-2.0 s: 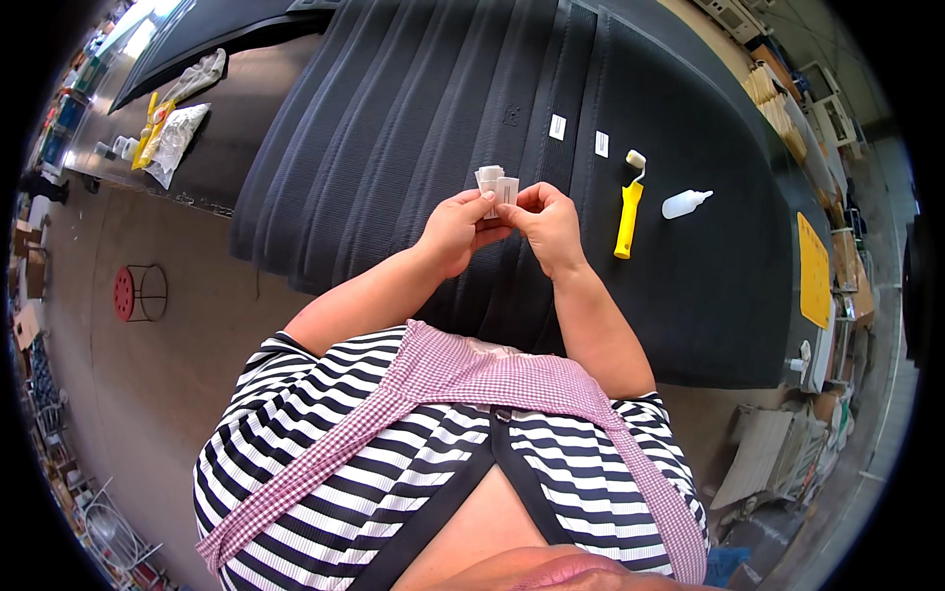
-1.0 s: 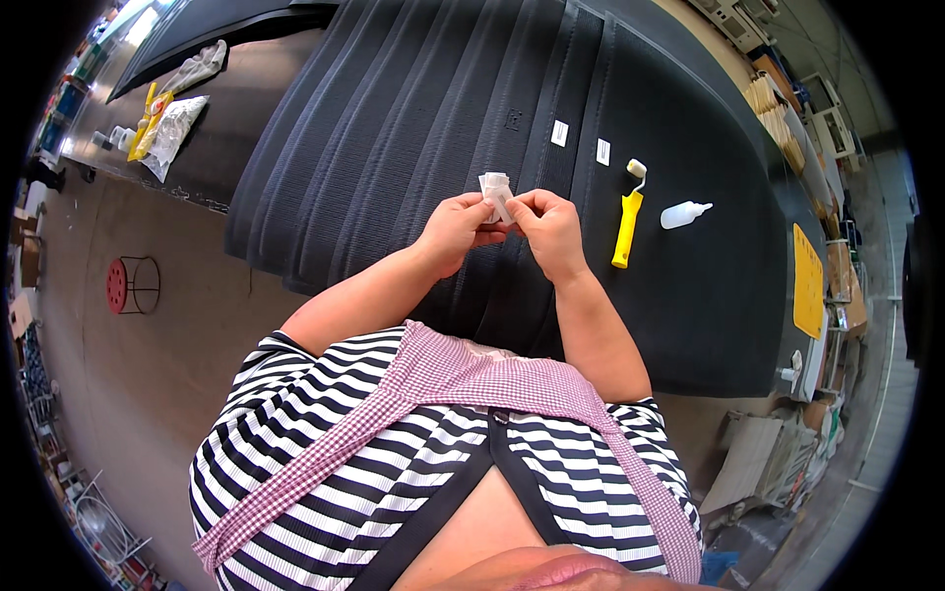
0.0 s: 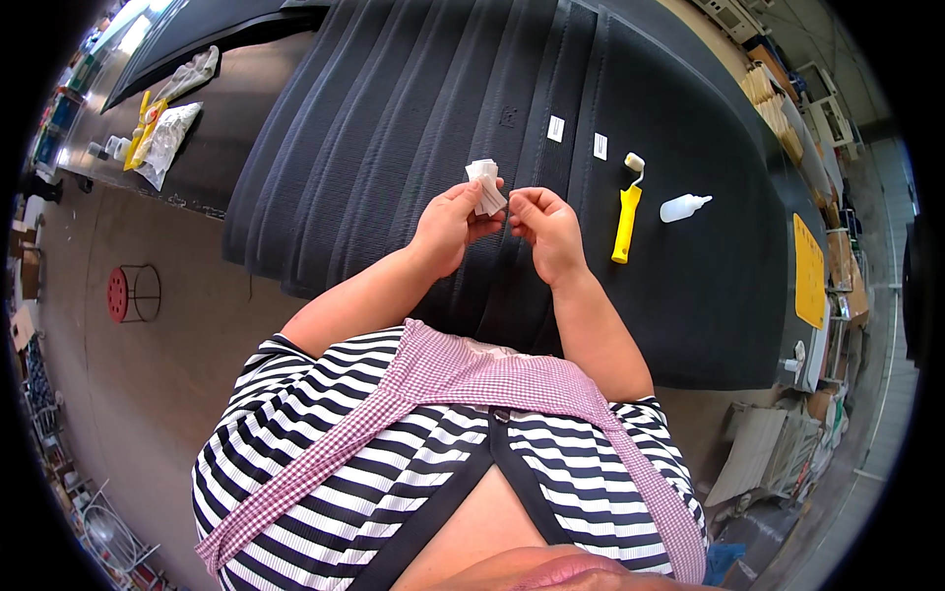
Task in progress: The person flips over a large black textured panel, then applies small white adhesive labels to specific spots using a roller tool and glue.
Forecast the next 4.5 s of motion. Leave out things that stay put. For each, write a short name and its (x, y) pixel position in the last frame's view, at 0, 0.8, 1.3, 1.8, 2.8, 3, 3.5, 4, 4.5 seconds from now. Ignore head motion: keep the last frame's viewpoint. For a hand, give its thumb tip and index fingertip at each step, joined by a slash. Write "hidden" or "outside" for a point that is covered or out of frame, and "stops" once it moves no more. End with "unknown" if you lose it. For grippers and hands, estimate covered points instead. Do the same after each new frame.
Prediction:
stack of small white labels: (486, 186) (485, 181) (476, 194) (490, 215) (490, 216) (491, 216) (492, 215) (486, 212) (474, 202)
small white label: hidden hidden (535, 160) (511, 122) (508, 121) stops
yellow-handled roller: (628, 214) (628, 214) (628, 214) (628, 214) (628, 214) (628, 214) (629, 212) (551, 176) (519, 155)
left hand: (474, 181)/(500, 185) (468, 176)/(497, 177) (469, 191)/(481, 204) (483, 217)/(484, 221) (483, 218)/(483, 223) (483, 218)/(483, 223) (486, 215)/(487, 219) (481, 211)/(479, 216) (472, 200)/(482, 213)
right hand: (511, 201)/(511, 198) (513, 204)/(505, 201) (547, 151)/(541, 145) (519, 115)/(521, 116) (514, 113)/(518, 112) (511, 120)/(516, 113) (621, 231)/(643, 210) (552, 215)/(567, 171) (509, 184)/(518, 150)

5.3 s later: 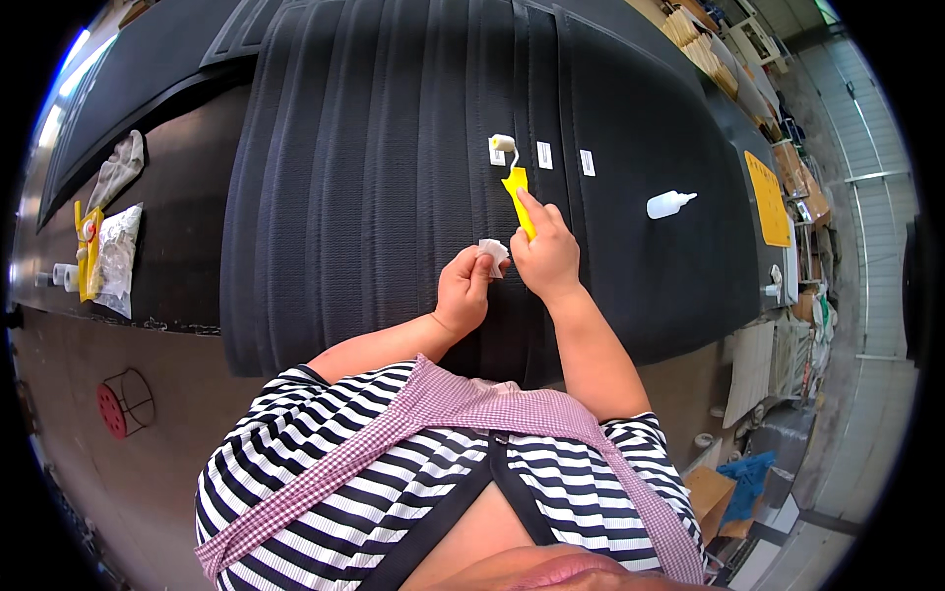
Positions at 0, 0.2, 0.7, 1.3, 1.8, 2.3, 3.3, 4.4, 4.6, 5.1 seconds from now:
stack of small white labels: (493, 256) (492, 256) (493, 255) (492, 254) (491, 254) (499, 257) (450, 295) (463, 301) stops
yellow-handled roller: (518, 191) (514, 184) (521, 187) (517, 213) (617, 209) (608, 212) stops
white plastic glue bottle: (667, 204) (667, 204) (667, 204) (667, 204) (667, 204) (667, 204) (501, 140) (483, 133) (481, 138) (481, 144)
left hand: (489, 255)/(502, 261) (488, 256)/(501, 262) (490, 256)/(503, 262) (489, 255)/(498, 262) (488, 254)/(500, 264) (496, 258)/(504, 267) (448, 294)/(453, 293) (456, 304)/(458, 300) stops
right hand: (521, 228)/(519, 185) (517, 221)/(512, 180) (525, 223)/(522, 184) (517, 254)/(514, 210) (604, 236)/(623, 212) (639, 223)/(662, 225) (512, 132)/(506, 138) (469, 128)/(474, 132) (470, 132)/(473, 134) (472, 138)/(472, 140)

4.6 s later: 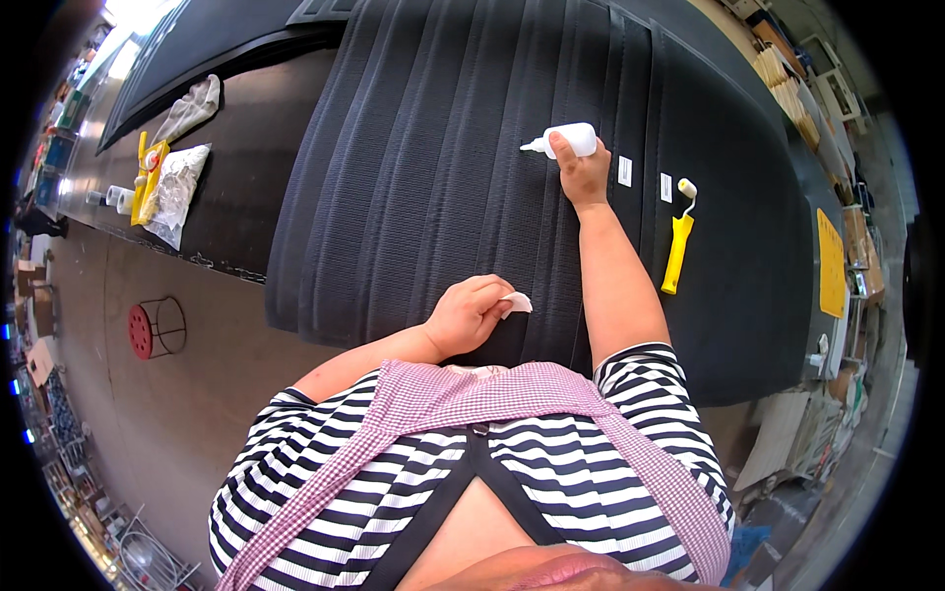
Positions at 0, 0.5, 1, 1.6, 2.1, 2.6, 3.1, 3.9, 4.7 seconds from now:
white plastic glue bottle: (565, 142) (565, 148) (577, 142) (573, 148) (565, 150) (578, 148) (571, 140) (572, 146) (710, 224)
right hand: (555, 134)/(558, 137) (556, 140)/(556, 142) (564, 134)/(570, 138) (562, 141)/(566, 144) (553, 144)/(555, 147) (563, 140)/(564, 142) (556, 133)/(563, 138) (560, 137)/(562, 142) (713, 220)/(705, 222)

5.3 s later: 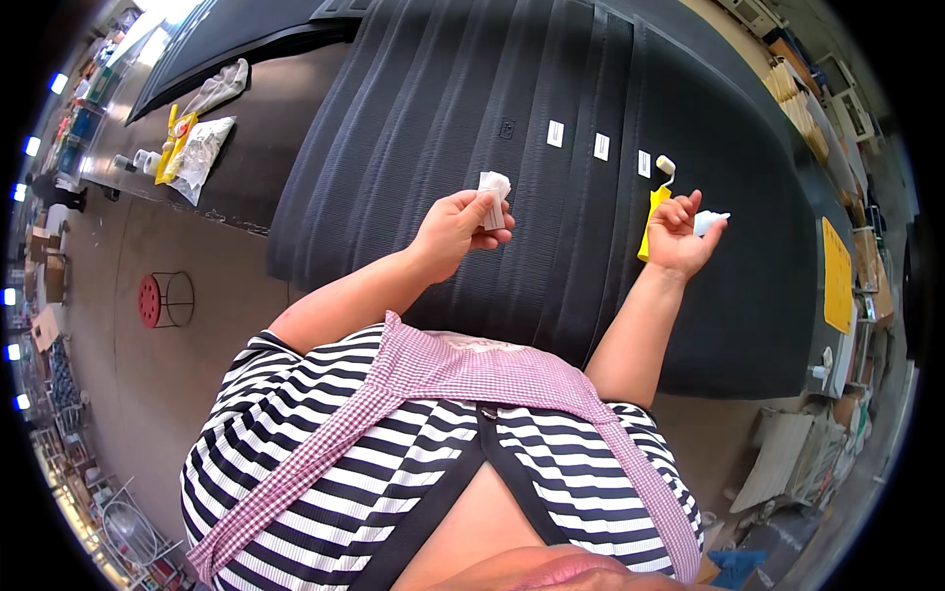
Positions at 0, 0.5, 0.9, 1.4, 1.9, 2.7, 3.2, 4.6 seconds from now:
stack of small white labels: (493, 197) (468, 183) (458, 178) (465, 209) stops
small white label: hidden hidden (506, 156) (511, 137) (512, 132) stops
yellow-handled roller: (654, 211) (654, 211) (654, 211) (654, 211) (654, 211) (654, 211) (666, 210) (520, 162)
left hand: (488, 191)/(503, 207) (466, 177)/(478, 184) (467, 188)/(469, 192) (469, 216)/(467, 212) stops
right hand: (718, 214)/(696, 192) (481, 204)/(490, 194) (519, 153)/(513, 149) (519, 127)/(522, 127) (516, 122)/(520, 125) (555, 141)/(564, 131) (647, 232)/(671, 205) (520, 190)/(522, 171)

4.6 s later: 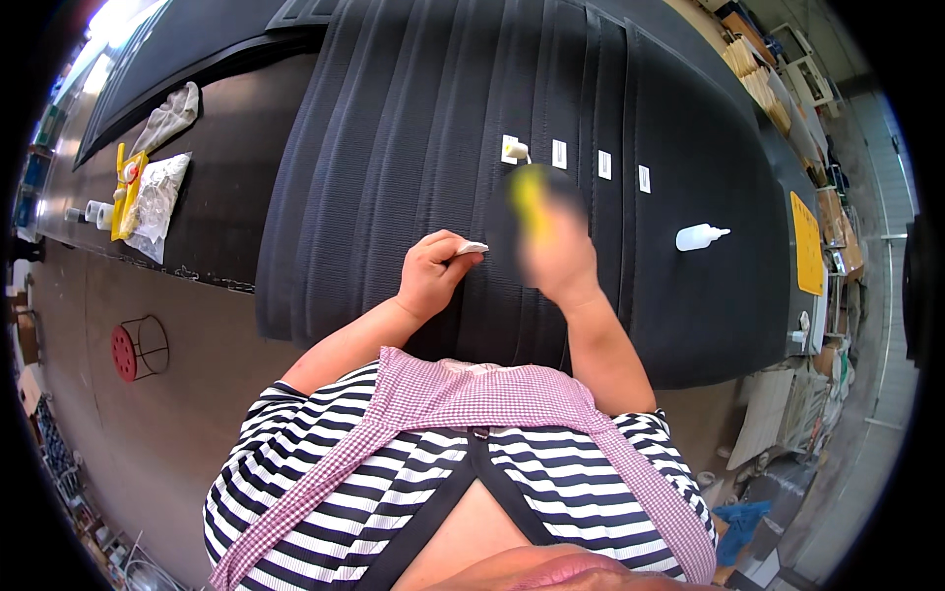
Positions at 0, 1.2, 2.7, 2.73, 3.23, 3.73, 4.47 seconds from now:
stack of small white labels: (471, 248) (456, 226) (387, 253) (388, 254) (385, 264) stops
yellow-handled roller: (530, 194) (649, 234) stops
white plastic glue bottle: (698, 236) (698, 236) (534, 130) (533, 125) (495, 130) stops
left hand: (479, 257)/(477, 252) (467, 237)/(470, 240) (387, 259)/(388, 255) (388, 261)/(388, 257) stops
right hand: (531, 222)/(531, 202) (647, 256)/(669, 247) (545, 122)/(537, 130) (542, 117)/(534, 126) (484, 130)/(502, 128) (490, 121)/(497, 125) (488, 126)/(493, 129)

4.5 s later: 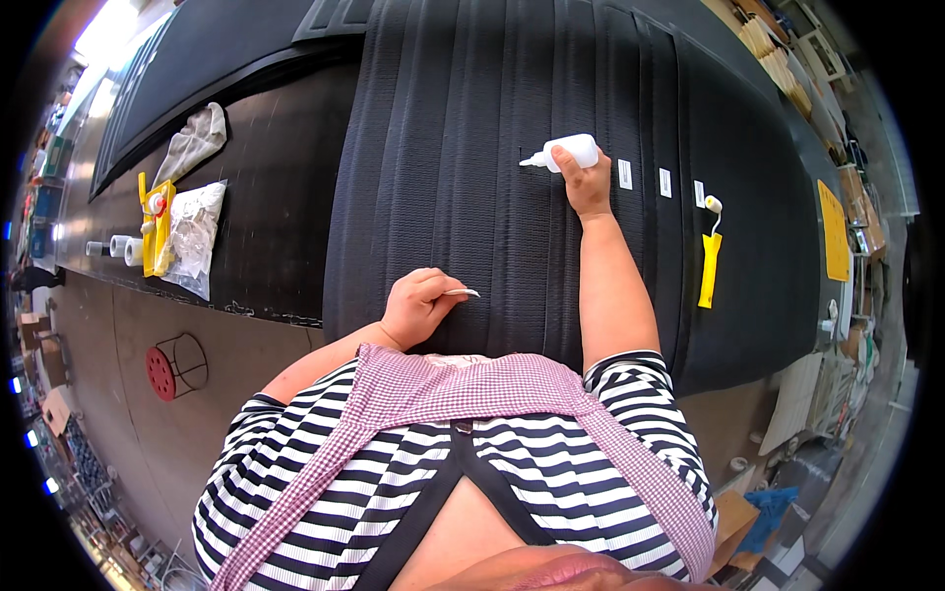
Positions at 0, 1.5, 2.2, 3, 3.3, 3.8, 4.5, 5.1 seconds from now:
stack of small white labels: (462, 293) (460, 293) (461, 293) (462, 292) (462, 294) (461, 294) (460, 290) (452, 225)
white plastic glue bottle: (567, 154) (577, 156) (576, 156) (571, 146) (568, 149) (572, 155) (602, 117) (602, 122)
left hand: (461, 296)/(462, 292) (462, 298)/(462, 292) (462, 297)/(462, 292) (462, 297)/(461, 293) (463, 298)/(461, 293) (461, 298)/(461, 293) (459, 294)/(459, 293) (462, 241)/(463, 250)
right hand: (556, 147)/(558, 148) (566, 149)/(566, 150) (564, 149)/(564, 149) (560, 140)/(564, 142) (558, 144)/(560, 146) (561, 147)/(562, 150) (609, 113)/(596, 117) (598, 139)/(561, 145)

